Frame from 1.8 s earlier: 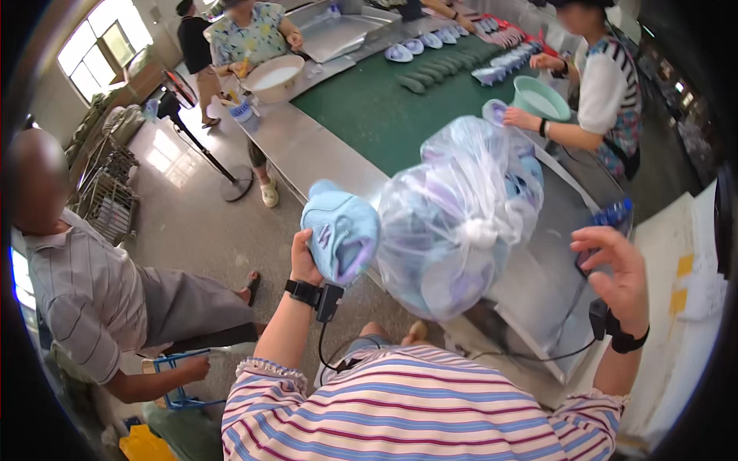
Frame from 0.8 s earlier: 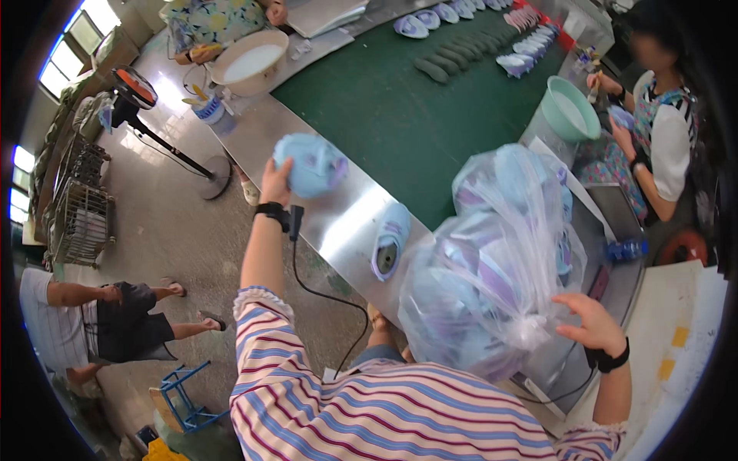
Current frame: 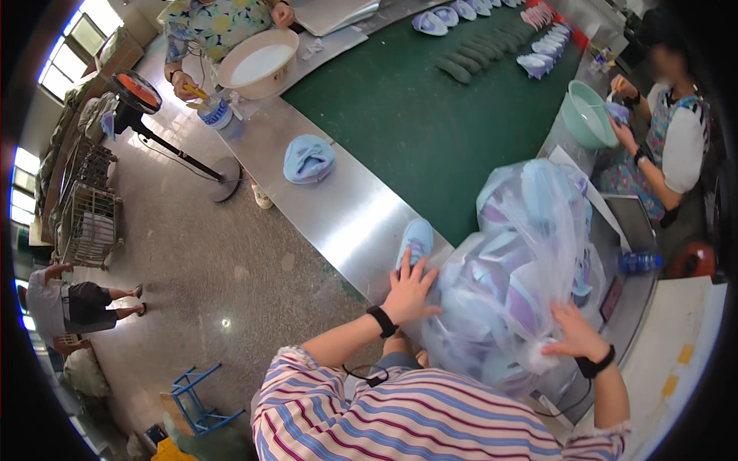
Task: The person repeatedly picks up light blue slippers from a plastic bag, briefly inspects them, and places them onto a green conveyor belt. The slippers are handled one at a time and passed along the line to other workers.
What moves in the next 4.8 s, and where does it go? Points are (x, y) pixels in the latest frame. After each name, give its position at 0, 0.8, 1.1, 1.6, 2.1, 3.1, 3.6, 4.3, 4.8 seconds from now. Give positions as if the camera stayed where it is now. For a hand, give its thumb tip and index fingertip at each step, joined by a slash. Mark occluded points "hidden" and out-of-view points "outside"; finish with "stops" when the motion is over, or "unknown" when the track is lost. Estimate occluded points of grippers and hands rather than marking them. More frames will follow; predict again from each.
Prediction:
light blue slipper upper: (309, 159) (375, 109) (344, 43) (352, 66) stops
knotted plastic bag of slippers: (490, 311) (493, 304) (494, 304) (495, 310) (511, 331) (472, 325) (480, 317) (457, 291) (474, 317)
untied plastic bag of slippers: (533, 207) (533, 207) (533, 207) (533, 207) (533, 207) (603, 311) (584, 346) (574, 300) (586, 316)
left hand: (437, 309)/(435, 272) (360, 147)/(366, 136) (335, 75)/(344, 58) (417, 298)/(406, 250) (425, 276)/(421, 233) (458, 326)/(475, 319) (496, 341)/(502, 313) (457, 314)/(477, 303) (505, 352)/(530, 326)
right hand: (541, 353)/(555, 297) (526, 350)/(546, 299) (523, 351)/(544, 303) (525, 347)/(545, 296) (583, 335)/(600, 310) unknown

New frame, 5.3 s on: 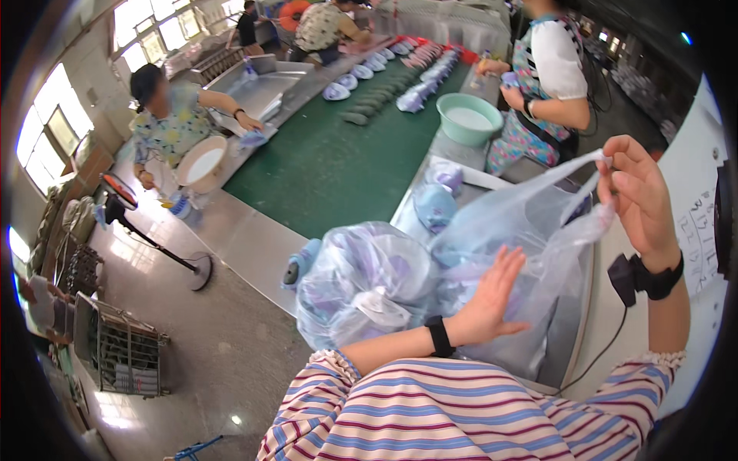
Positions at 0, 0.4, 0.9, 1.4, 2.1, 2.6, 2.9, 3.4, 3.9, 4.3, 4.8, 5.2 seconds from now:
untied plastic bag of slippers: (502, 271) (495, 284) (494, 306) (496, 304) (476, 303) (483, 304) (484, 302) (486, 311) stops
light blue slipper upper: hidden hidden hidden hidden hidden hidden (442, 301) (450, 288) (461, 297) (452, 244) (427, 231) (421, 220)
light blue slipper upper: hidden hidden hidden hidden hidden hidden (466, 318) (537, 240) (500, 242) (529, 254) (504, 208) (501, 216)
left hand: (521, 320)/(526, 255) (462, 348)/(461, 344) (391, 334)/(408, 315) (471, 332)/(484, 311) (418, 381)/(422, 371) (448, 299)/(438, 273) (423, 291)/(437, 271) (447, 302)/(446, 273) (451, 302)/(446, 281) (441, 247)/(437, 226) (414, 219)/(408, 215) (406, 207)/(401, 206)
right hand: (614, 179)/(600, 152) (624, 165)/(617, 154) (583, 220)/(580, 205) (508, 314)/(506, 299) (510, 259)/(498, 250) (516, 265)/(505, 252) (491, 301)/(466, 293) (545, 269)/(533, 257) (537, 228)/(510, 240) (550, 229)/(519, 241) (516, 238)/(519, 223) (540, 229)/(535, 197)

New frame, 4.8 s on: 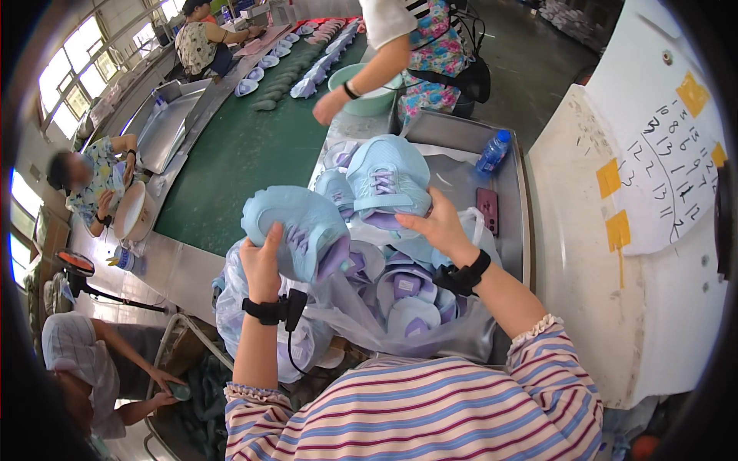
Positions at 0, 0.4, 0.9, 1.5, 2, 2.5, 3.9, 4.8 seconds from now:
light blue slipper upper: (296, 233) (290, 222) (291, 216) (313, 217) (291, 217) (305, 208) (194, 202) hidden
light blue slipper upper: (389, 181) (387, 191) (434, 186) (459, 185) stops
light blue slipper upper: hidden hidden (456, 255) (379, 238) (438, 197) (364, 223) (201, 201) hidden
left hand: (277, 225)/(277, 220) (267, 215)/(271, 212) (278, 218)/(272, 210) (296, 233)/(284, 203) (246, 205)/(249, 188) (302, 208)/(310, 207) (180, 203)/(175, 211) (375, 328)/(380, 299)
right hand: (400, 215)/(410, 194) (426, 200)/(419, 160) (415, 193)/(424, 152) (389, 226)/(357, 194) (440, 206)/(414, 203) (390, 203)/(373, 182) (401, 277)/(396, 273) (420, 263)/(413, 228)

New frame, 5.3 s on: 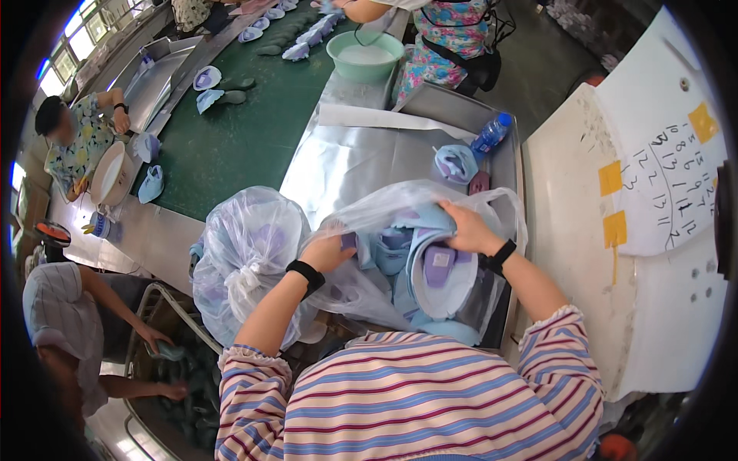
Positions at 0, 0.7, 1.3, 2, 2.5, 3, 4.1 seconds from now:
bunch of light blue slipper uppers: (436, 263) (471, 238) (371, 215) (336, 226) (336, 216) (296, 232) (277, 198)
light blue slipper upper: hidden hidden hidden hidden (383, 225) (462, 220) (378, 199)
left hand: (352, 253)/(345, 234) (353, 220)/(347, 211) (353, 221)/(374, 203) (304, 240)/(291, 223) (315, 250)/(313, 228) (253, 227)/(264, 219) (260, 194)/(267, 177)
right hand: (447, 240)/(433, 203) (483, 229)/(450, 206) (411, 254)/(414, 265) (385, 232)/(415, 181) (399, 209)/(391, 191) (457, 209)/(427, 171) (385, 173)/(372, 153)

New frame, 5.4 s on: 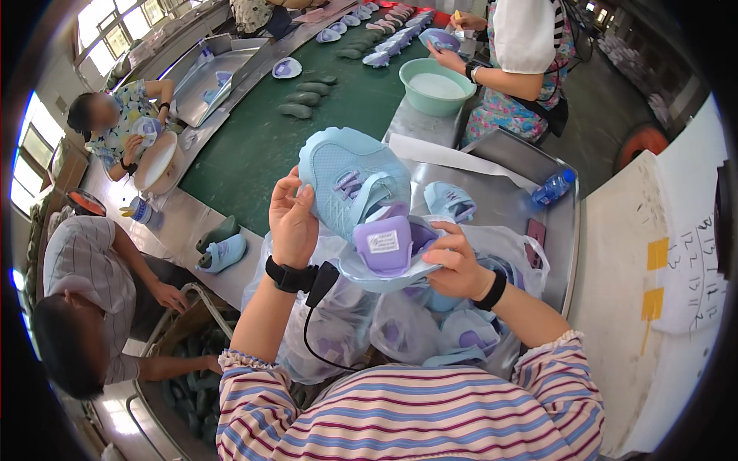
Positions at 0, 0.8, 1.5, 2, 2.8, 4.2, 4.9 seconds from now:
bunch of light blue slipper uppers: (363, 202) (266, 145) (234, 158) hidden hidden hidden hidden
light blue slipper upper: hidden hidden (445, 273) (444, 272) (462, 181) (481, 173) (481, 173)
light blue slipper upper: hidden hidden (412, 279) (416, 267) (411, 276) (384, 266) (376, 250)
light blue slipper upper: hidden hidden hidden hidden hidden (444, 247) (445, 224)
left hand: (306, 185)/(299, 182) (260, 142)/(231, 146) (416, 360)/(434, 336) (414, 285)/(403, 257) (367, 270)/(359, 265) (373, 284)/(354, 255) (362, 262)/(336, 217)
right hand: (423, 270)/(425, 270) (421, 222)/(426, 184) (447, 274)/(443, 258) (461, 278)/(475, 246) (473, 215)/(478, 205) (455, 268)/(453, 254) (495, 235)/(474, 218)

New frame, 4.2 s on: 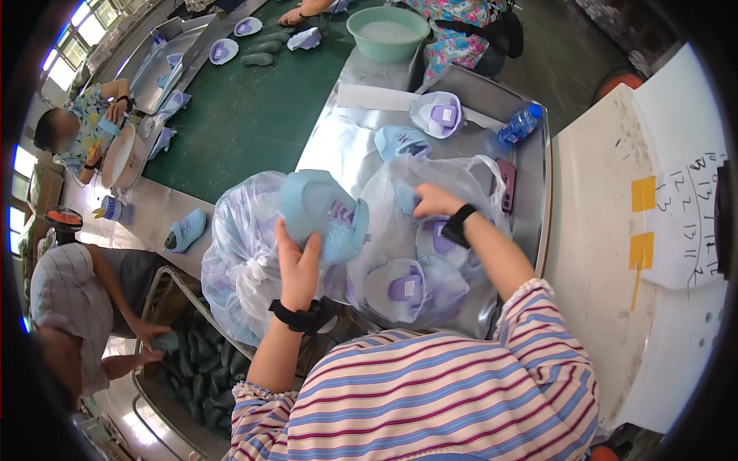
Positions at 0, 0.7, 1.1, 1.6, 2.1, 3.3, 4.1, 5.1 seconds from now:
untied plastic bag of slippers: (427, 248) (427, 248) (427, 248) (427, 248) (427, 248) (425, 243) (466, 275) (466, 275)
light blue slipper upper: (323, 216) (311, 197) (286, 181) (276, 157) (154, 113) (186, 145) stops
light blue slipper upper: (406, 194) (397, 168) (395, 128) (399, 141) stops
light blue slipper upper: hidden hidden hidden hidden (440, 234) (445, 219) (452, 211) (308, 198)
light blue slipper upper: hidden hidden hidden hidden hidden hidden (495, 266) (404, 263)
left hand: (315, 236)/(294, 209) (299, 214)/(268, 171) (274, 199)/(272, 178) (264, 156)/(266, 150) (197, 115)/(197, 113) (475, 227)/(492, 219) (422, 232)/(432, 235) (270, 236)/(282, 206)
right hand: (415, 214)/(413, 200) (449, 173)/(424, 156) (426, 129)/(410, 119) (428, 222)/(419, 216) (447, 258)/(440, 252) (499, 234)/(506, 213) (497, 208)/(481, 201) (427, 289)/(403, 198)

